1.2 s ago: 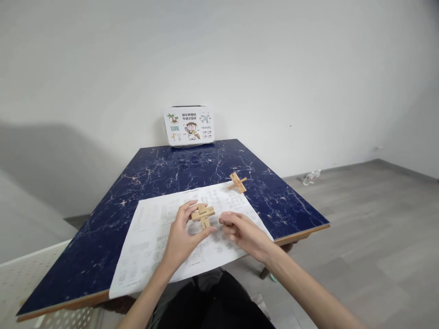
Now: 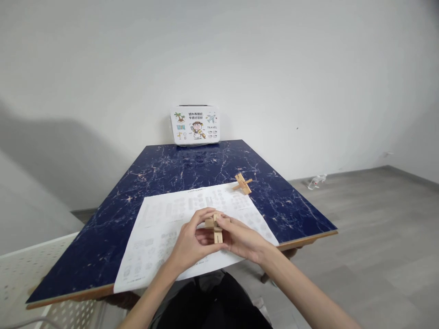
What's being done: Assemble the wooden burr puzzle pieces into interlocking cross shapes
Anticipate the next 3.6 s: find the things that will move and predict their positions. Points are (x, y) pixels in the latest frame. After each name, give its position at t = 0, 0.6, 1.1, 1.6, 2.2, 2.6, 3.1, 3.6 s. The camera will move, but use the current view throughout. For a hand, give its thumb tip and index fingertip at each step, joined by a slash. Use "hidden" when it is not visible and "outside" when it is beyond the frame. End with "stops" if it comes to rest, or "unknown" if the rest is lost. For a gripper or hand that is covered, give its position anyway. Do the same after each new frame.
wooden burr puzzle: (215, 228) (211, 220) (214, 228) (244, 205) (257, 199) stops
left hand: (226, 243)/(217, 212) (223, 238)/(211, 208) (226, 243)/(215, 212) (196, 218)/(190, 198) (145, 226)/(138, 213) (144, 225)/(139, 213) (141, 227)/(134, 215) (137, 228)/(134, 218)
right hand: (215, 216)/(205, 218) (219, 223)/(218, 217) (222, 223)/(230, 236) (248, 206)/(255, 218) (239, 222)/(247, 232) (238, 217)/(246, 227) stops

